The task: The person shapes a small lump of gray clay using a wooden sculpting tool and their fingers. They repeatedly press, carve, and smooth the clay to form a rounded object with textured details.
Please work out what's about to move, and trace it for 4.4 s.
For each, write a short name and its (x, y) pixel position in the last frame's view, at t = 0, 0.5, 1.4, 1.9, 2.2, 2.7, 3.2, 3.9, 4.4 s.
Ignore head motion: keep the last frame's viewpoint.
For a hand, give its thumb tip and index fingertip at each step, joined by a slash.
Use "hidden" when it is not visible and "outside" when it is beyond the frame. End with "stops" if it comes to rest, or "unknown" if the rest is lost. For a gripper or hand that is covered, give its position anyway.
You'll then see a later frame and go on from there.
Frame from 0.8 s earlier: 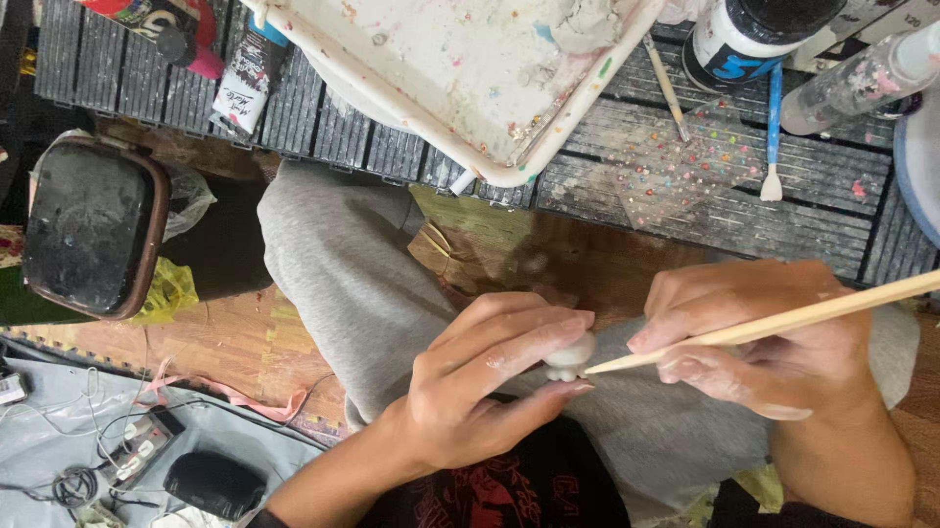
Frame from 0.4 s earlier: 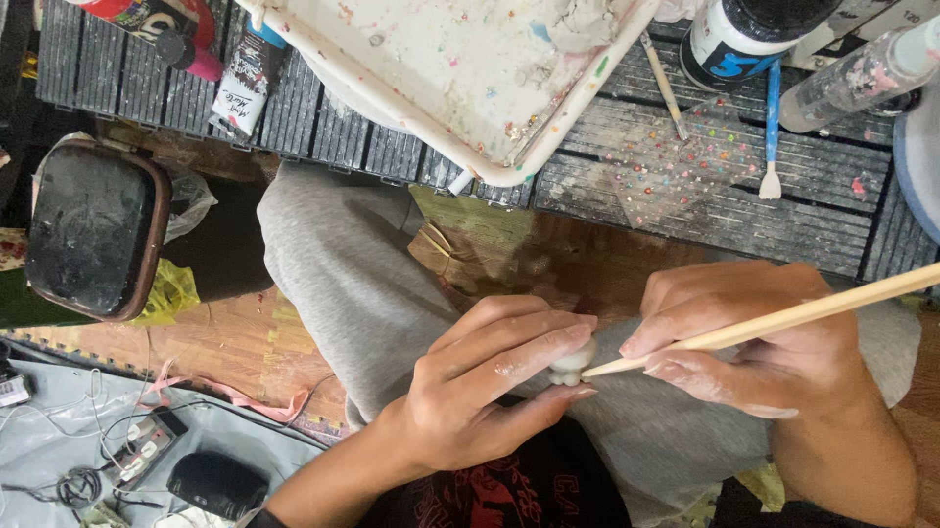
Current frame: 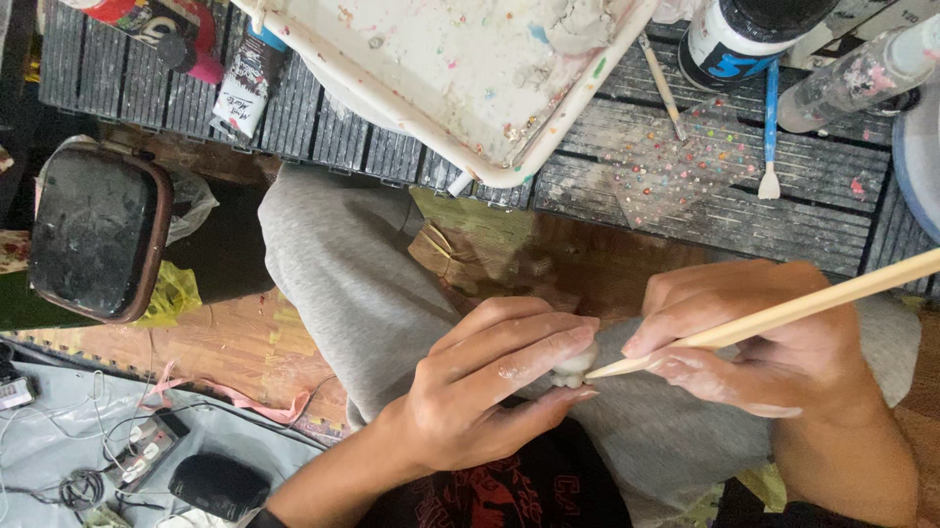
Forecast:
small rounded gray clay figure: (573, 362) (572, 365) (555, 325) (537, 275) (549, 332) (566, 291) (562, 274) (568, 292) (580, 299)
long wooden sculpting knife: (775, 315) (779, 311) (798, 287) (761, 235) (750, 253) (775, 300) (730, 359) (763, 343) (792, 304)
left hand: (583, 396)/(579, 329) (575, 397)/(576, 330) (558, 356)/(559, 287) (494, 248)/(562, 249) (513, 246)/(583, 315) (538, 266)/(586, 253) (532, 247)/(581, 248) (540, 265)/(589, 263) (555, 284)/(593, 265)
right hand: (662, 366)/(644, 343) (665, 357)/(652, 332) (705, 324)/(684, 305) (699, 231)/(675, 200) (689, 251)/(659, 220) (741, 292)/(696, 241) (627, 342)/(642, 305) (662, 337)/(664, 302) (670, 304)/(662, 282)

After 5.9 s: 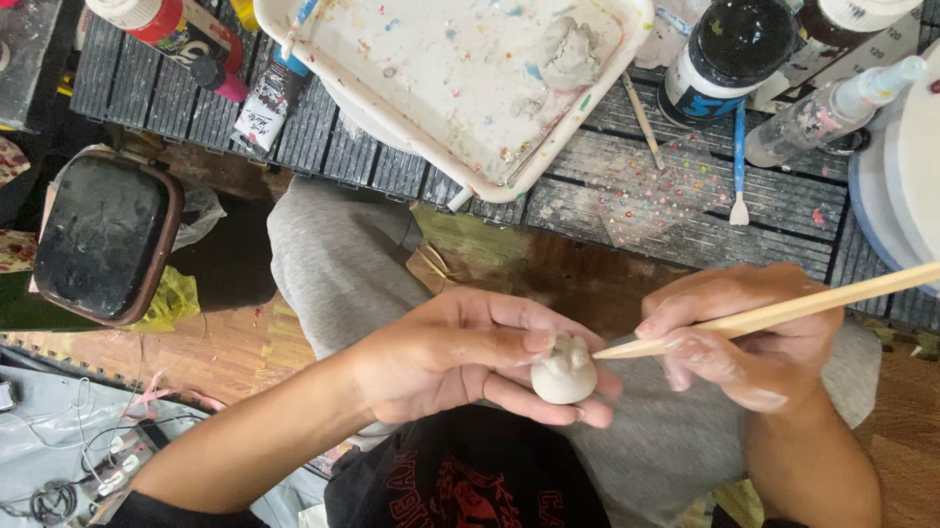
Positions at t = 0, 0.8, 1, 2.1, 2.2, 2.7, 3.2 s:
small rounded gray clay figure: (564, 370) (564, 394) (566, 410) (568, 412) (566, 412) (569, 411) (544, 347)
long wooden sculpting knife: (778, 312) (770, 331) (749, 327) (794, 379) (784, 392) (777, 395) (768, 384)
left hand: (540, 328)/(597, 344) (545, 348)/(597, 372) (552, 365)/(598, 391) (556, 360)/(601, 409) (554, 358)/(602, 410) (559, 358)/(604, 407) (521, 360)/(567, 312)
right hand: (688, 338)/(669, 315) (691, 375)/(659, 353) (682, 371)/(652, 357) (691, 421)/(686, 385) (665, 417)/(677, 384) (647, 413)/(669, 381) (703, 399)/(689, 358)

